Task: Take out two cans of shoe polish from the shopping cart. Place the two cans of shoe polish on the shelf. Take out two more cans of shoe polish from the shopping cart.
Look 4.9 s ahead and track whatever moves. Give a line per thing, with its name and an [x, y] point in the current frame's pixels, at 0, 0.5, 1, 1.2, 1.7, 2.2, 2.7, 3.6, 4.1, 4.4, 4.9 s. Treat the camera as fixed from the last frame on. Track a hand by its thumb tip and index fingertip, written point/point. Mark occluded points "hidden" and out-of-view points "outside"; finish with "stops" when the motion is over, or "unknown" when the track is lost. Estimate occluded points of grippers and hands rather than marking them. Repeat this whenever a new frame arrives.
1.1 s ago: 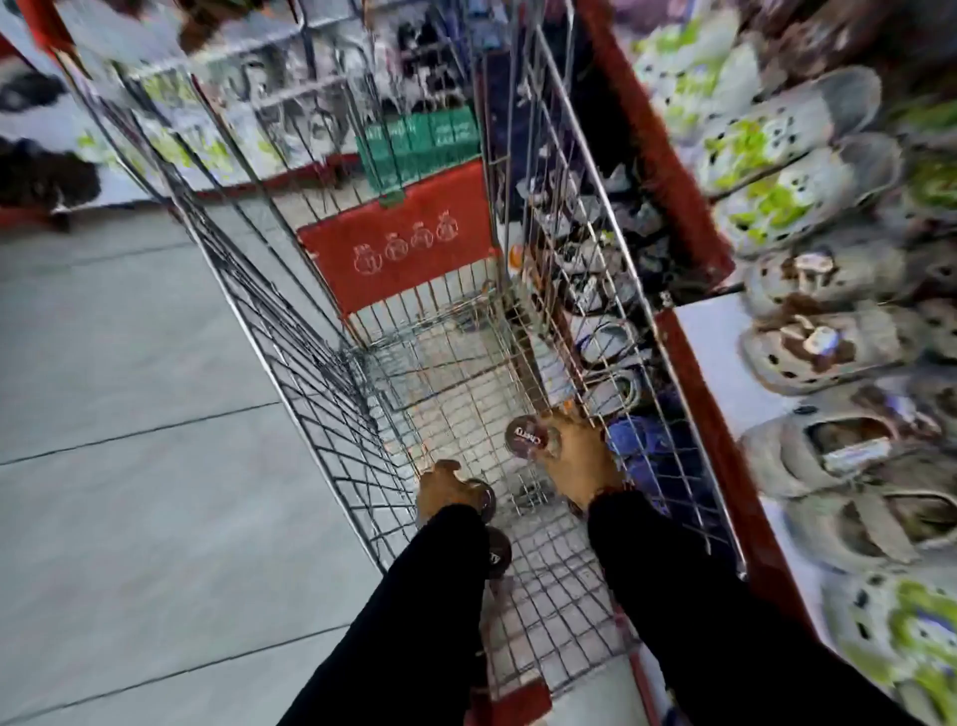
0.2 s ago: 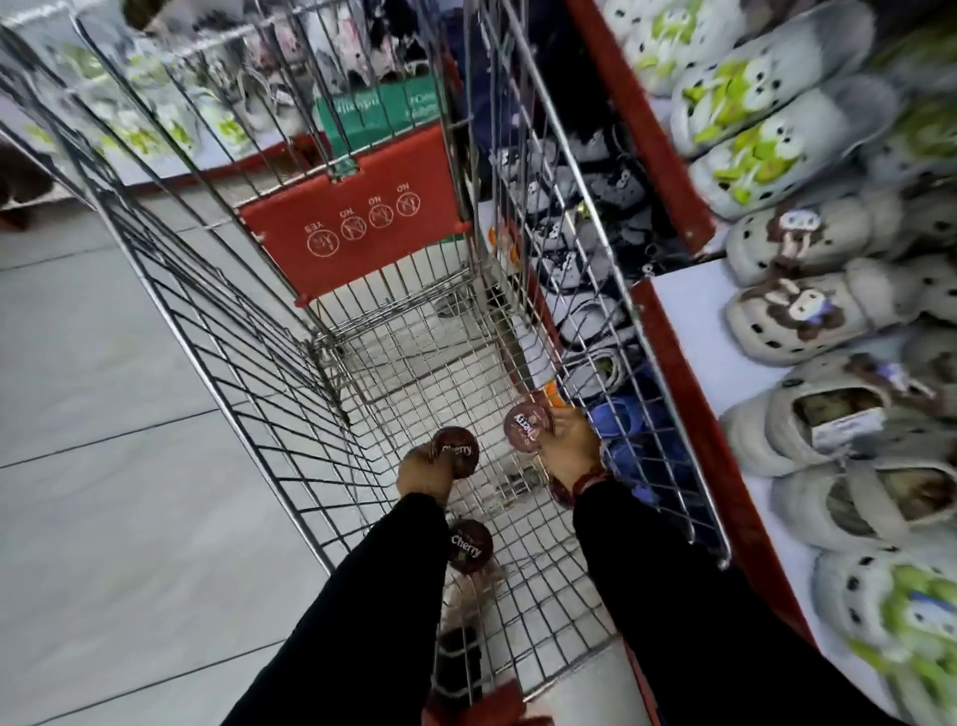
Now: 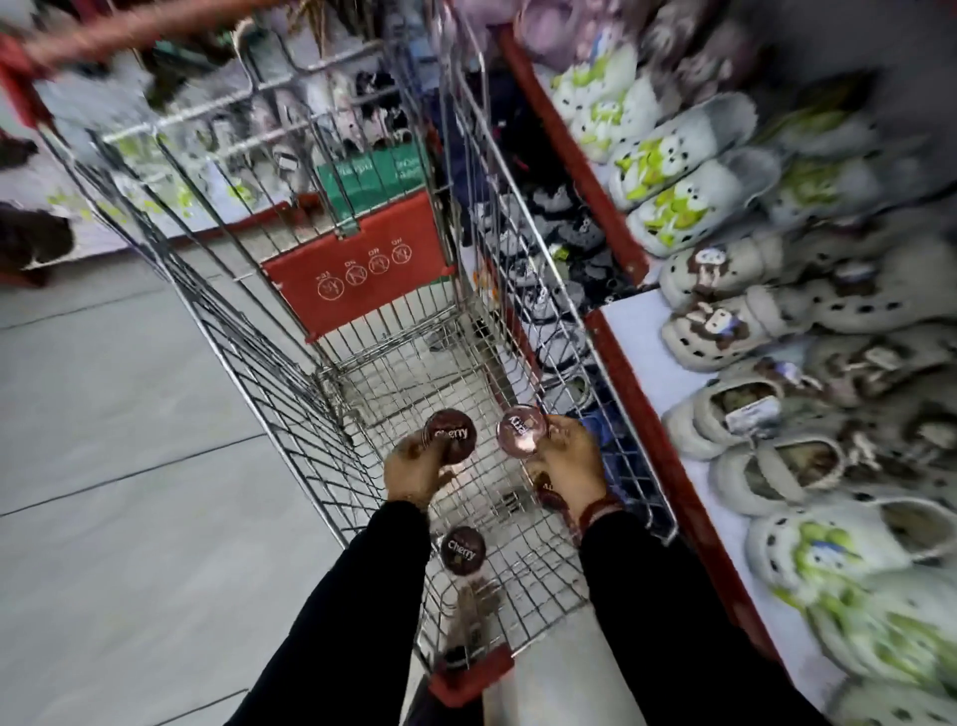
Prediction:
round maroon Cherry shoe polish tin: [450, 436] [644, 435] hidden hidden hidden hidden hidden hidden hidden hidden hidden
round maroon Cherry shoe polish tin: [522, 431] [821, 444] hidden hidden hidden hidden hidden hidden hidden hidden hidden
round maroon Cherry shoe polish tin: [462, 549] [462, 549] [462, 549] [462, 549] [462, 549] [462, 549] [462, 549] [462, 549] [466, 546] [468, 545] [472, 499]
round maroon Cherry shoe polish tin: [550, 491] [550, 491] [550, 491] [550, 491] [550, 491] [550, 491] [550, 491] [550, 491] [549, 488] [549, 487] [538, 473]
left hand: [444, 440]/[435, 440] [632, 461]/[630, 458] unknown
right hand: [537, 441]/[544, 423] [936, 537]/[930, 477] unknown

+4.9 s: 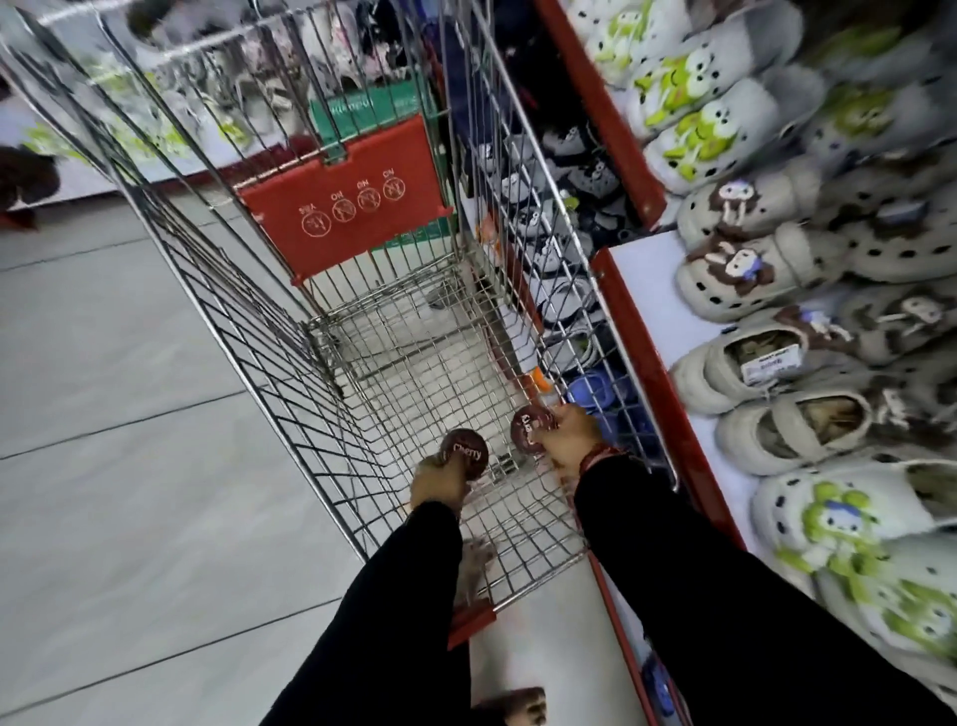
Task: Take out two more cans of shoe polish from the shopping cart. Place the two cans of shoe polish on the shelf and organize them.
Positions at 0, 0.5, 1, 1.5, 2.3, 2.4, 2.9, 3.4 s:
round maroon Cherry shoe polish tin: [464, 454] [535, 424] hidden hidden hidden hidden hidden hidden
round maroon Cherry shoe polish tin: [534, 430] [666, 416] hidden hidden hidden hidden hidden hidden
left hand: [458, 454]/[453, 468] [507, 409]/[508, 428] unknown
right hand: [532, 433]/[547, 414] [683, 436]/[694, 407] unknown

